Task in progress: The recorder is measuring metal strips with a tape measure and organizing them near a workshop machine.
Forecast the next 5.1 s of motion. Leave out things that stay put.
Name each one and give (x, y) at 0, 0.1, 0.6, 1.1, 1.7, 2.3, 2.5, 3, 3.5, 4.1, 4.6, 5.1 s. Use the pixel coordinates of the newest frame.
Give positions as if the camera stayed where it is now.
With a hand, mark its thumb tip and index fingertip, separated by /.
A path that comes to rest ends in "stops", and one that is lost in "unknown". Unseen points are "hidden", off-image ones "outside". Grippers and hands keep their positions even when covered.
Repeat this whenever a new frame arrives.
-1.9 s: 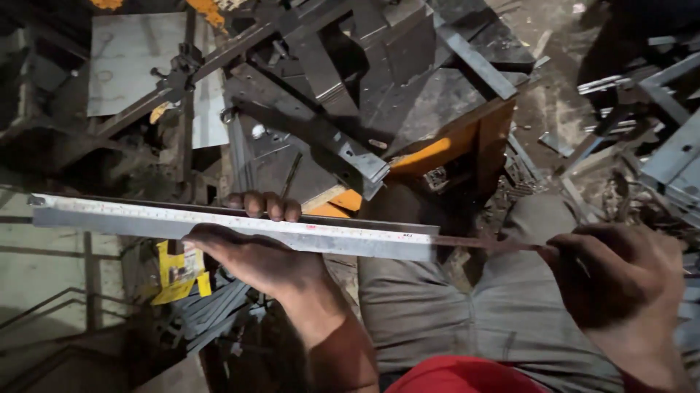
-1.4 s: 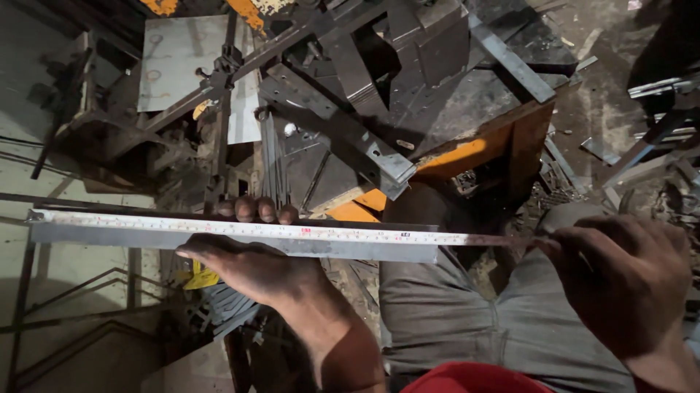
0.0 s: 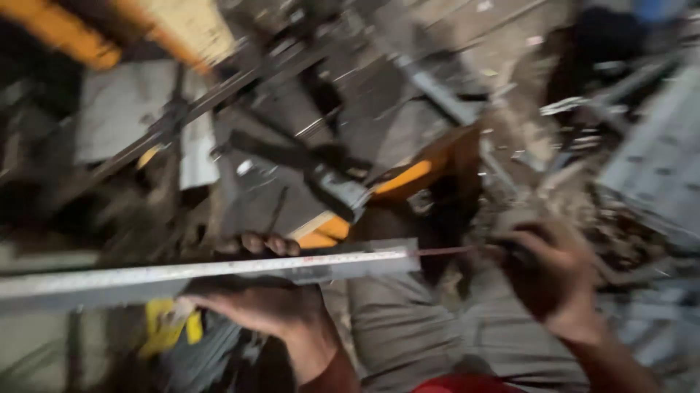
tape measure: (516, 260) (513, 264) (535, 274) (578, 263) (622, 291) outside outside hidden hidden hidden hidden (664, 293)
grey metal strip with holes: (202, 277) (238, 253) (365, 201) (375, 199) (672, 226) outside outside outside stops
grey metal strip with holes: hidden outside outside outside outside outside outside outside outside outside outside (691, 181)
left hand: (182, 301)/(236, 245) (233, 278)/(283, 231) (347, 221)/(404, 215) (373, 210)/(413, 217) (603, 206)/(610, 224) (459, 224)/(475, 230) (460, 225)/(477, 231) (453, 233)/(473, 239) (435, 229)/(456, 233) (432, 227)/(454, 232) (453, 228)/(475, 234) (463, 227)/(486, 234)
right hand: (498, 252)/(505, 239) (490, 258)/(494, 251) (536, 253)/(530, 240) (578, 243)/(572, 235) (596, 282)/(598, 265) outside outside (663, 182)/outside (670, 184)/(699, 188) (675, 193)/outside (652, 197)/(675, 209) (636, 263)/(641, 250)

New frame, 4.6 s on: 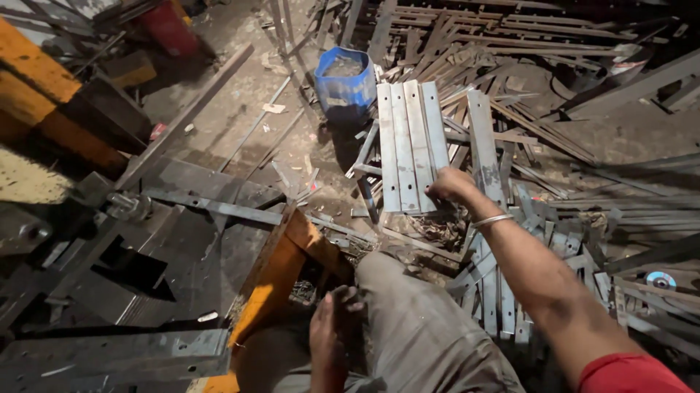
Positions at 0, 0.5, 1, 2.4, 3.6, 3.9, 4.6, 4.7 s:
tape measure: hidden (471, 246) (430, 314) hidden (340, 222) (332, 227) (340, 222) (340, 222)
grey metal strip with holes: (420, 146) (430, 175) (384, 234) (244, 311) outside outside outside outside
left hand: (325, 298)/(345, 290) (330, 291)/(351, 284) (369, 212)/(397, 218) (213, 342)/(251, 288) outside outside outside outside
right hand: (426, 192)/(442, 192) (444, 238)/(445, 227) (419, 327)/(413, 319) (389, 221)/(393, 213) (318, 234)/(326, 218) stops

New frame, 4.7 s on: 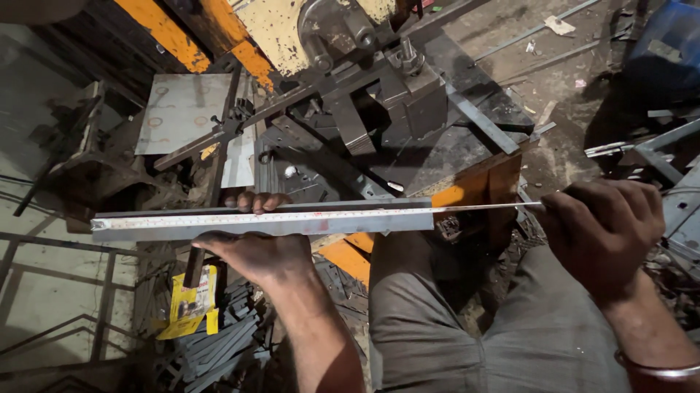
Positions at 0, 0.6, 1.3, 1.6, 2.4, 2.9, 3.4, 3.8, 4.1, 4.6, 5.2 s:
tape measure: (569, 218) (561, 218) (474, 226) (470, 224) (470, 219) (469, 222) (471, 222) (472, 223) (473, 225) (476, 244) (560, 255)
grey metal strip with holes: (264, 221) (261, 221) (265, 221) (262, 221) (260, 221) (261, 221) (263, 220) (264, 218) (266, 219) (278, 224) (369, 225)
left hand: (187, 241)/(228, 210) (196, 229)/(230, 212) (203, 228)/(239, 210) (205, 229)/(238, 211) (207, 230)/(242, 209) (210, 226)/(246, 210) (211, 225)/(246, 208) (212, 224)/(249, 207) (215, 223)/(251, 206) (251, 234)/(296, 203) (336, 219)/(386, 220)
right hand: (529, 207)/(556, 199) (520, 212)/(549, 196) (447, 222)/(467, 208) (444, 223)/(465, 207) (449, 225)/(463, 198) (448, 227)/(463, 202) (451, 227)/(464, 200) (450, 228)/(466, 202) (450, 231)/(469, 203) (459, 253)/(468, 240) (575, 231)/(573, 227)

